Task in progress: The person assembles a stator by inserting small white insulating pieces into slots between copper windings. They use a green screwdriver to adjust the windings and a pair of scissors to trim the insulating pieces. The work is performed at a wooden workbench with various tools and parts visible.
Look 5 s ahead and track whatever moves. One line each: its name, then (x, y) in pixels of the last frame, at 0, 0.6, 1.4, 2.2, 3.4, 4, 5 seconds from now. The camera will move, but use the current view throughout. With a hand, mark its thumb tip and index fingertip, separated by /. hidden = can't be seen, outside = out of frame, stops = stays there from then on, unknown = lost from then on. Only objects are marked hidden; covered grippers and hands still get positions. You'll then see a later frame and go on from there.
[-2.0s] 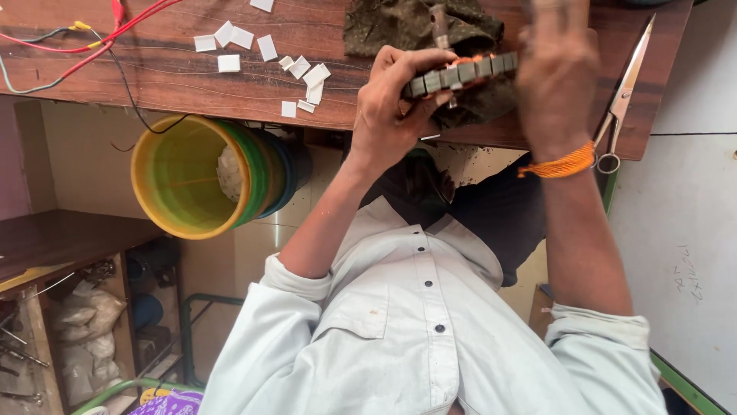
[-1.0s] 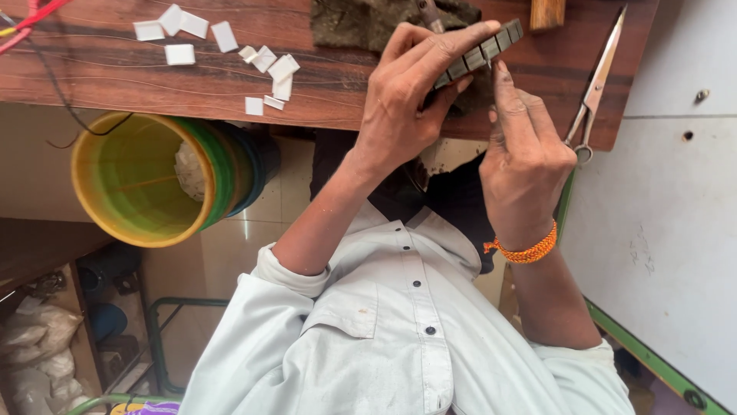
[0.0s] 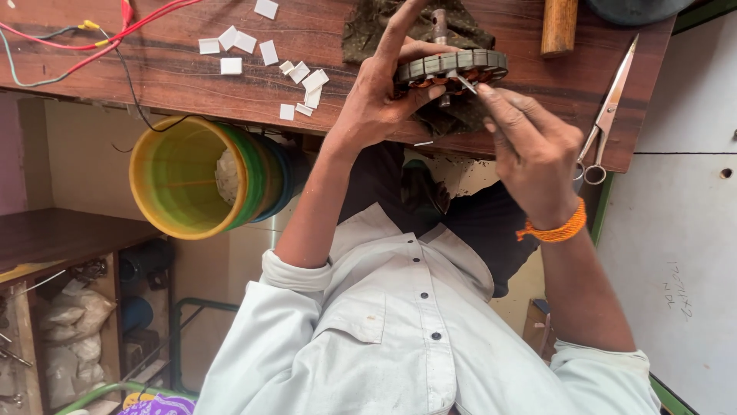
stator with copper windings: (451, 69) (439, 76) (467, 75) (483, 71) (462, 110) (463, 116) (467, 111)
green-handled screwdriver: (484, 101) (448, 98) (499, 103) (512, 104) (472, 173) (475, 181) (474, 168)
left hand: (447, 93)/outside (433, 98)/(414, 12) (467, 99)/(475, 42) (467, 87)/(477, 18) (455, 148)/(453, 78) (439, 148)/(459, 98) (445, 140)/(458, 63)
right hand: (488, 107)/(482, 84) (463, 131)/(452, 97) (508, 109)/(502, 87) (512, 115)/(511, 87) (461, 166)/(464, 160) (463, 161)/(454, 170) (470, 155)/(474, 138)

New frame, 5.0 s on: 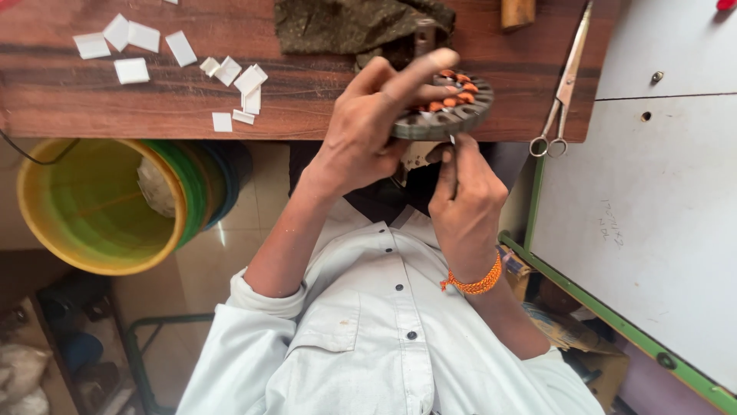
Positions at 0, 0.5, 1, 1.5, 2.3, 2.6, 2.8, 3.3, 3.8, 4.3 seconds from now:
stator with copper windings: (443, 104) (423, 106) (399, 77) (387, 78) (418, 57) (409, 63) (415, 69) (343, 51) (432, 84) (459, 57)
green-handled screwdriver: (454, 161) (443, 180) (509, 117) (457, 69) (554, 85) (531, 84) (489, 84) (419, 129) (563, 127) (622, 167)
dark olive dotted cloth: (359, 25) (359, 25) (359, 25) (359, 25) (359, 25) (359, 25) (359, 25) (424, 48) (438, 120) (438, 120)
left hand: (419, 133)/(435, 56) (393, 126)/(425, 104) (384, 89)/(342, 58) (380, 94)/(363, 68) (394, 70)/(394, 29) (390, 90)/(393, 42) (395, 91)/(409, 39) (383, 70)/(304, 5) (400, 95)/(483, 40) (441, 66)/outside
right hand: (449, 148)/(450, 129) (430, 173)/(435, 141) (487, 121)/(496, 75) (425, 83)/(429, 42) (545, 93)/(524, 70) (508, 79)/(507, 51) (463, 86)/(468, 48) (400, 133)/(398, 106) (545, 119)/(555, 95) (593, 197)/(635, 153)

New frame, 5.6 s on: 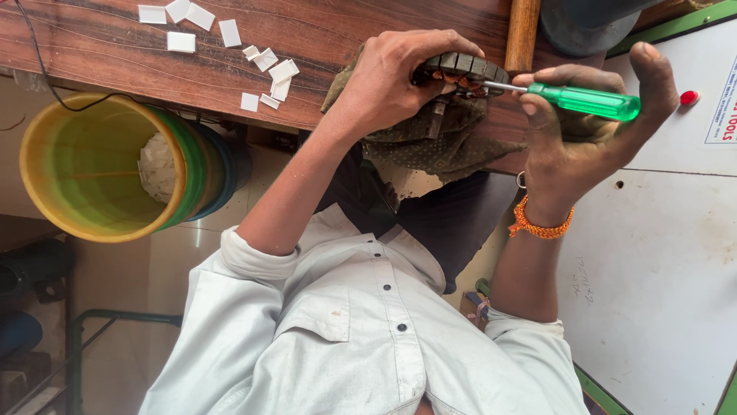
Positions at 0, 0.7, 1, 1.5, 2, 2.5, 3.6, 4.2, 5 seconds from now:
stator with copper windings: (461, 74) (461, 70) (460, 71) (453, 65) (466, 69) (464, 64) (414, 70) (414, 79) (413, 88)
green-handled screwdriver: (558, 97) (555, 99) (530, 129) (555, 99) (560, 93) (572, 71) (519, 119) (487, 111) (503, 99)
left hand: (454, 81)/(473, 50) (455, 79)/(477, 40) (448, 77)/(465, 0) (446, 82)/(463, 41) (455, 93)/(481, 46) (447, 78)/(475, 41) (407, 84)/(417, 53) (403, 93)/(412, 59) (399, 95)/(414, 66)
right hand: (519, 91)/(637, 65) (521, 88)/(629, 69) (509, 119)/(584, 113) (547, 94)/(621, 70) (544, 83)/(608, 64) (542, 66)/(608, 36) (517, 131)/(541, 99) (475, 109)/(491, 96) (503, 90)/(505, 86)

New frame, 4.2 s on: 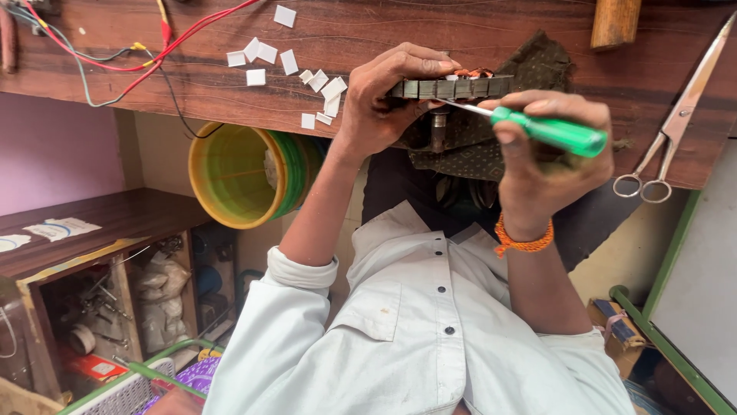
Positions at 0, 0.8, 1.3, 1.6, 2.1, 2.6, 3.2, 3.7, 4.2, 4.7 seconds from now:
stator with copper windings: (453, 88) (455, 95) (462, 96) (468, 96) (464, 92) (461, 87) (467, 94) stops
green-handled screwdriver: (527, 124) (549, 105) (556, 102) (568, 95) (539, 123) (561, 134) (576, 103) (570, 107) (563, 83) (543, 128)
left hand: (444, 103)/(446, 68) (442, 103)/(450, 74) (441, 103)/(460, 74) (442, 106)/(466, 75) (447, 103)/(461, 68) (444, 98)/(462, 63) (443, 104)/(463, 72) (449, 104)/(465, 71) (441, 101)/(461, 68) (446, 103)/(465, 65)
right hand: (504, 126)/(539, 102) (531, 106)/(552, 91) (526, 114)/(550, 101) (556, 108)/(562, 99) (528, 139)/(547, 126) (541, 149)/(585, 123) (527, 118)/(610, 92) (533, 119)/(608, 99) (544, 107)/(600, 84) (532, 139)/(584, 132)

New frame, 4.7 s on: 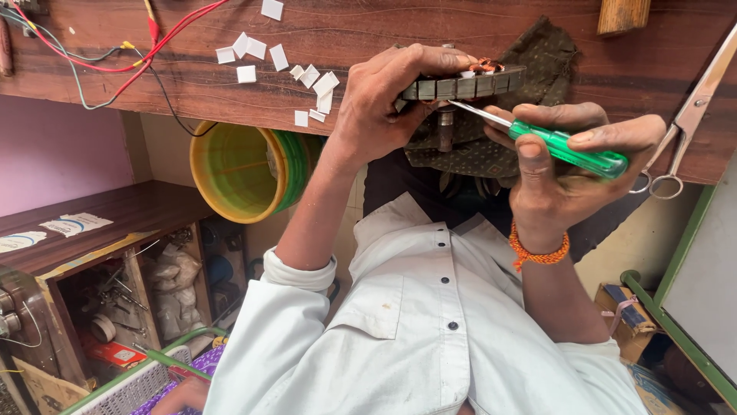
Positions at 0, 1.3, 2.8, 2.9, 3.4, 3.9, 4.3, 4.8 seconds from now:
stator with copper windings: (463, 85) (464, 83) (468, 85) (472, 81) (514, 73) (514, 28) (507, 19) (522, 31)
green-handled screwdriver: (539, 138) (573, 128) (647, 125) (708, 124) outside stops
left hand: (443, 99)/(460, 60) (446, 97)/(461, 61) (446, 96)/(467, 57) (448, 98)/(467, 54) (481, 104)/(507, 11) (475, 65)/(478, 13) (465, 55)/(468, 5) (476, 57)/(478, 26)
right hand: (532, 140)/(589, 130) (549, 137)/(611, 108) (631, 124)/(666, 99) (662, 120)/(697, 95) (574, 76)/(606, 48) (529, 65)/(509, 54) (518, 50)/(498, 48) (517, 48)/(504, 62)

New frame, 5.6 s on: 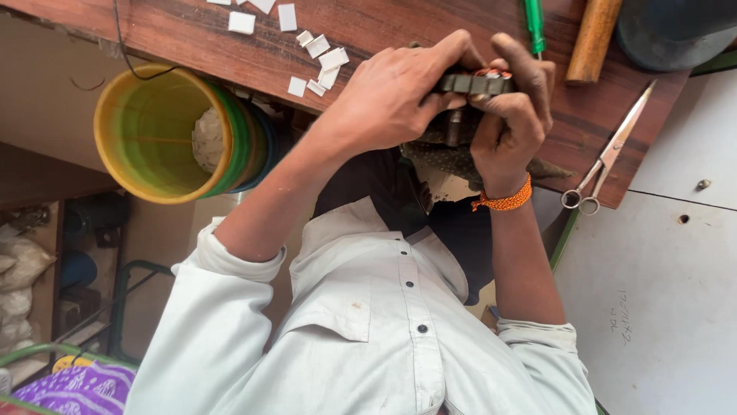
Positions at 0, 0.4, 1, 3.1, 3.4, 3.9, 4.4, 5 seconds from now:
stator with copper windings: (474, 84) (473, 83) (462, 108) (446, 96) stops
steel scissors: (611, 151) (611, 151) (611, 151) (611, 151) (608, 156) (594, 179) (453, 223) (419, 215)
small white insulating piece: hidden hidden hidden hidden (158, 17) (299, 104) (408, 181) (415, 178)
left hand: (455, 95)/(462, 61) (467, 89)/(461, 53) (461, 120)/(475, 70) unknown
right hand: (489, 85)/(480, 103) (492, 84)/(484, 97) (484, 106)/(483, 102) (607, 232)/(601, 214) (582, 195)/(602, 189) (558, 224)/(604, 195) (411, 288)/(411, 245) (392, 296)/(383, 245)

